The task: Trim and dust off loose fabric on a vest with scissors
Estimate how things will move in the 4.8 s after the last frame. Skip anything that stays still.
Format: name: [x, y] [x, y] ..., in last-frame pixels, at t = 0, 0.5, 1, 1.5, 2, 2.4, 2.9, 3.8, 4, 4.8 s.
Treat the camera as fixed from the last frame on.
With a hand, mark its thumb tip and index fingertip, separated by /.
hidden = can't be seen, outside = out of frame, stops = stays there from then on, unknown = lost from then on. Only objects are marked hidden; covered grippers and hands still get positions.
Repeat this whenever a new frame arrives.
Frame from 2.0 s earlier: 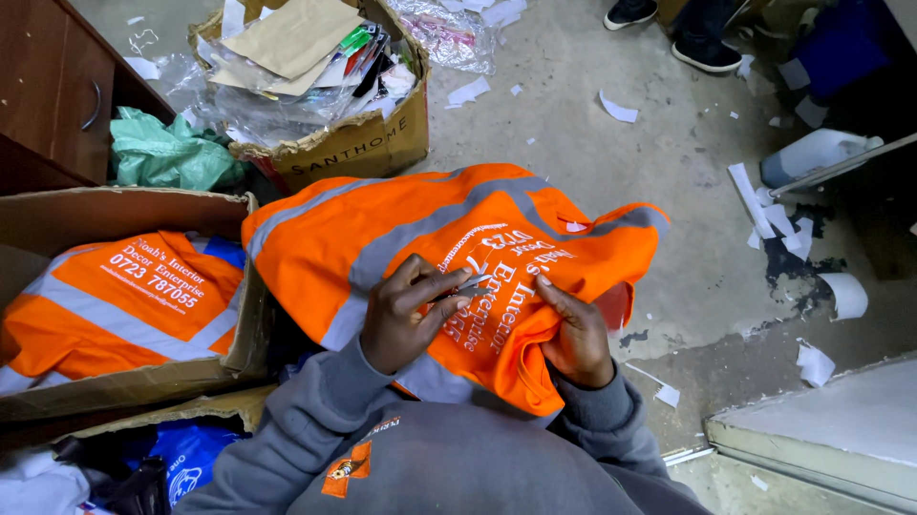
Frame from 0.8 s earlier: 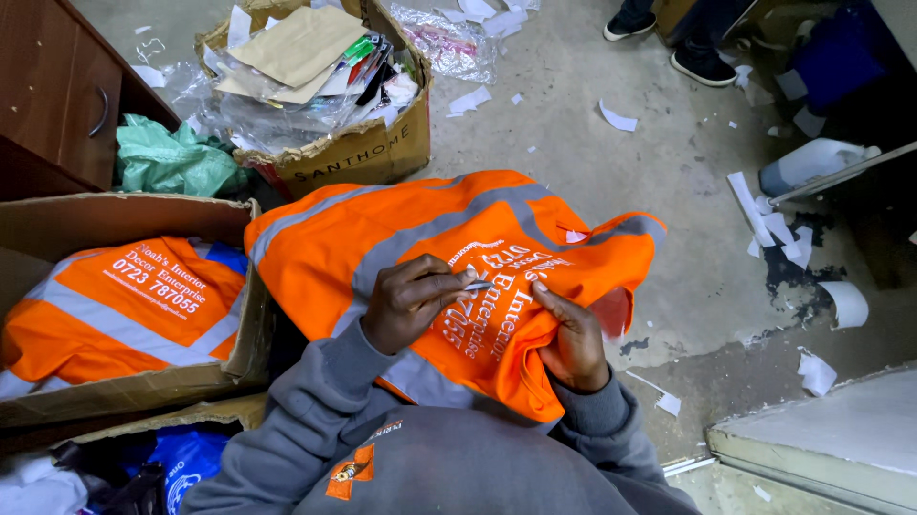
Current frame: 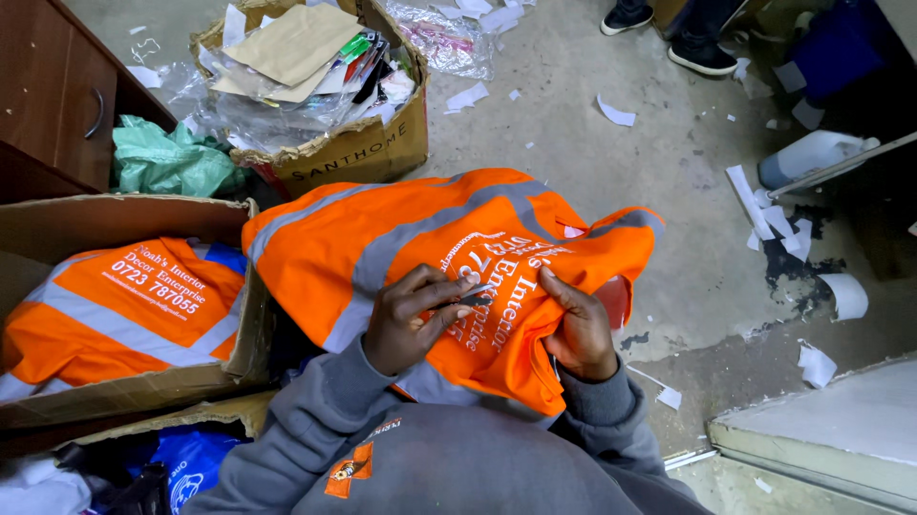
left hand: [468, 305]/[474, 279] [474, 308]/[478, 294] [470, 299]/[474, 293] [472, 318]/[476, 282] [474, 319]/[480, 291] [473, 314]/[476, 303] [469, 314]/[476, 292] [461, 310]/[469, 288] [463, 311]/[471, 287] [468, 310]/[474, 278]
right hand: [538, 266]/[515, 255] [539, 270]/[514, 259] [536, 272]/[515, 252] [511, 312]/[504, 306] [505, 306]/[504, 279] [503, 307]/[500, 276] [514, 312]/[512, 284] [501, 316]/[496, 277] stops

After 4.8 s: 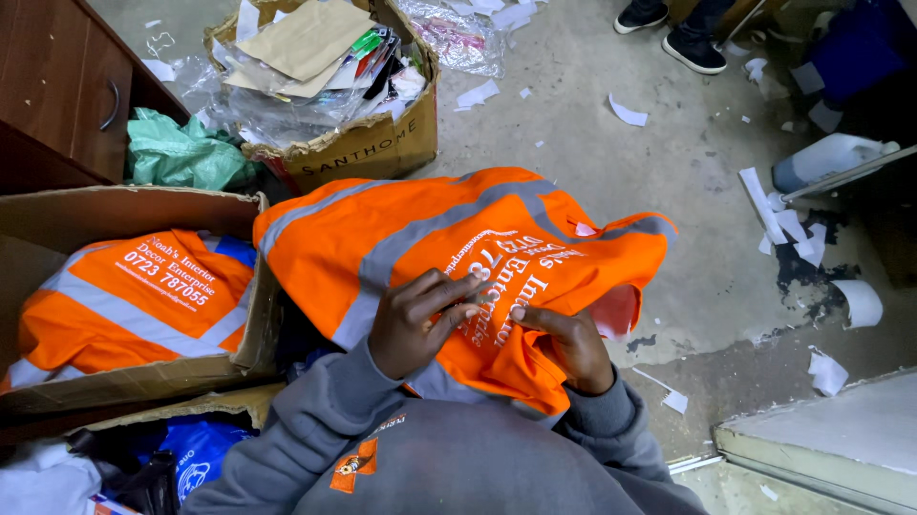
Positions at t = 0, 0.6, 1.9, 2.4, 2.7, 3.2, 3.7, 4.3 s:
orange safety vest with white lettering: [464, 259] [460, 258] [459, 262] [459, 263] [459, 264] [459, 259] [456, 267] [445, 261]
small metal scissors: [473, 300] [472, 307] [470, 314] [472, 306] [459, 333] [430, 394] [438, 364] [445, 337]
left hand: [477, 306]/[483, 274] [465, 315]/[472, 285] [464, 321]/[472, 295] [467, 315]/[471, 302] [482, 409]/[487, 336] [452, 428]/[500, 435] [420, 317]/[414, 269] [443, 351]/[442, 309]
right hand: [511, 311]/[505, 275] [534, 271]/[517, 267] [537, 263]/[505, 265] [534, 270]/[505, 271] [541, 331]/[509, 303] [499, 325]/[483, 289] [488, 357]/[476, 326] [472, 332]/[456, 293]

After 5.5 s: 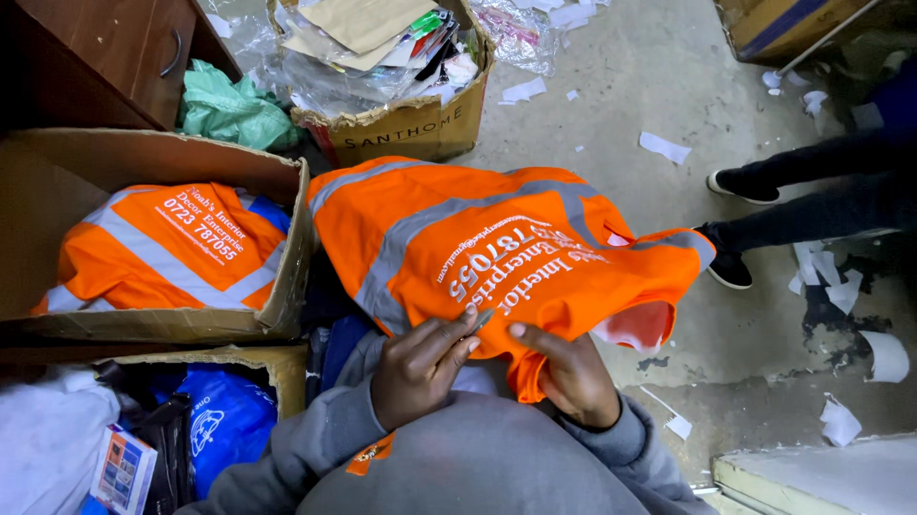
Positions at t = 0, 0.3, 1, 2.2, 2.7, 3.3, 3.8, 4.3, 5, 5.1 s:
orange safety vest with white lettering: [491, 255] [490, 253] [489, 255] [478, 247] [474, 246] [475, 248] [492, 259] [515, 253] [505, 257] [507, 256]
small metal scissors: [479, 322] [467, 329] [472, 324] [444, 320] [438, 317] [441, 322] [460, 338] [489, 360] [492, 328] [491, 327]
left hand: [474, 342]/[475, 315] [463, 344]/[461, 314] [466, 343]/[463, 312] [446, 333]/[430, 305] [441, 333]/[427, 311] [442, 337]/[427, 307] [459, 297]/[478, 289] [479, 371]/[506, 317] [490, 334]/[504, 308] [487, 334]/[501, 308]
right hand: [513, 326]/[514, 279] [522, 324]/[514, 286] [520, 332]/[515, 285] [458, 316]/[453, 284] [456, 312]/[454, 282] [463, 318]/[463, 281] [526, 275]/[504, 280] [591, 313]/[561, 256] [557, 322]/[547, 277] [560, 321]/[547, 277]

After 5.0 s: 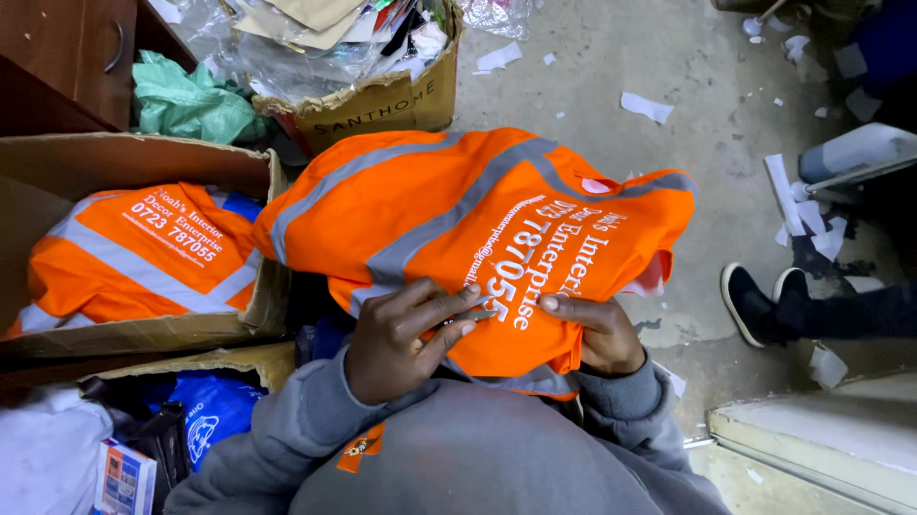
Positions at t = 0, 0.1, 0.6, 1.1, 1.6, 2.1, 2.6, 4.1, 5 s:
small metal scissors: [474, 315] [473, 313] [483, 308] [473, 314] [478, 313] [475, 306] [481, 295] [489, 285] [485, 298]
left hand: [472, 320]/[485, 292] [470, 321]/[482, 293] [485, 318]/[494, 291] [468, 322]/[481, 293] [473, 320]/[488, 296] [471, 313]/[483, 291] [479, 304]/[487, 273] [482, 295]/[496, 273] [484, 312]/[491, 283]
right hand: [542, 301]/[529, 255] [545, 300]/[529, 254] [536, 301]/[519, 254] [541, 296]/[527, 251] [539, 298]/[523, 254] [538, 302]/[521, 255] [531, 307]/[526, 257] [530, 309]/[524, 262] [522, 303]/[523, 263]

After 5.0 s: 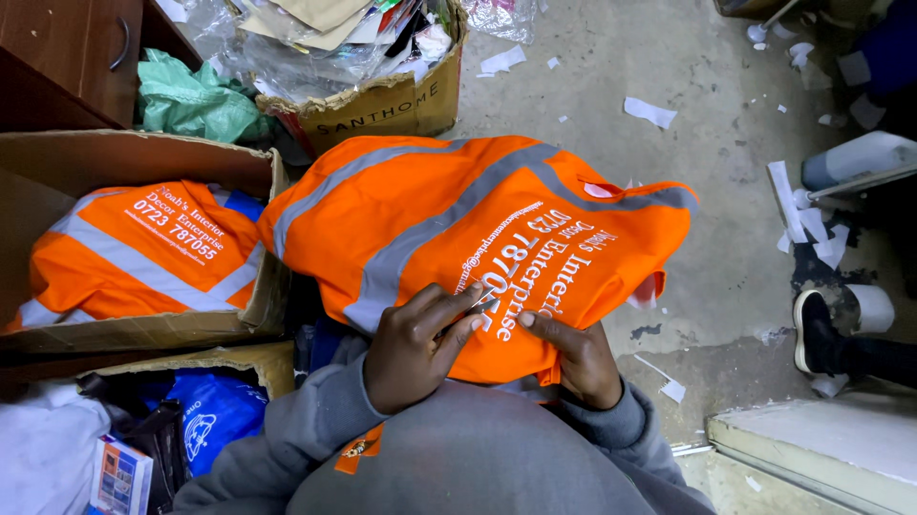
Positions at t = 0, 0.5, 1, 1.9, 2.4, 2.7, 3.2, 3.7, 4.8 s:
small metal scissors: [481, 303] [482, 302] [485, 310] [482, 301] [473, 297] [475, 300] [465, 295] stops
left hand: [480, 317]/[487, 288] [477, 316]/[484, 285] [486, 322]/[495, 290] [485, 314]/[492, 284] [471, 315]/[473, 284] [477, 312]/[485, 289] [465, 307]/[462, 277] stops

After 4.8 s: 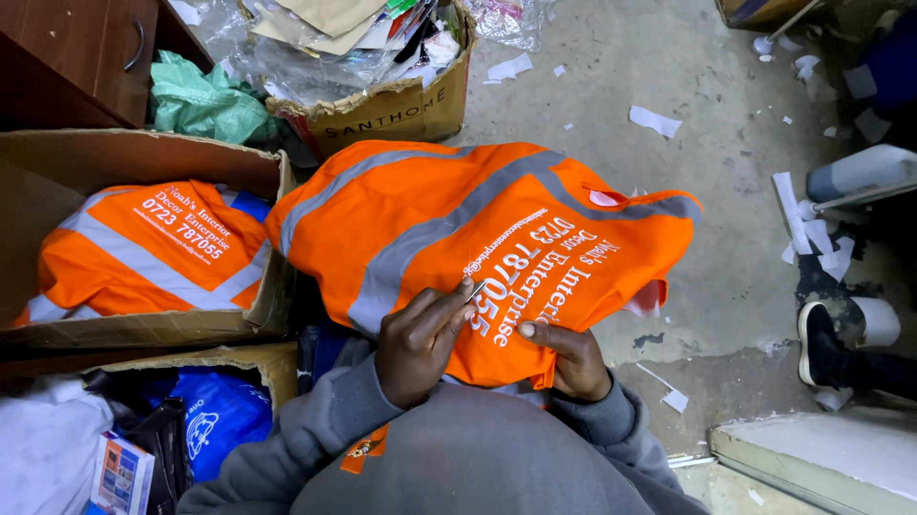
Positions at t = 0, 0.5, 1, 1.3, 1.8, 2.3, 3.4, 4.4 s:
small metal scissors: [471, 293] [473, 290] [491, 290] [496, 282] [495, 280] [498, 281] [499, 278] [500, 268]
left hand: [475, 307]/[478, 280] [474, 307]/[474, 274] [487, 302]/[491, 282] [489, 292]/[495, 265] [485, 282]/[499, 258] [488, 286]/[501, 262] [486, 279]/[496, 258] [491, 273]/[496, 253]
right hand: [523, 325]/[514, 277] [531, 308]/[526, 265] [536, 305]/[522, 270] [536, 308]/[538, 265] [537, 307]/[534, 266] [533, 311]/[530, 269] [531, 311]/[529, 268] [527, 320]/[529, 269]

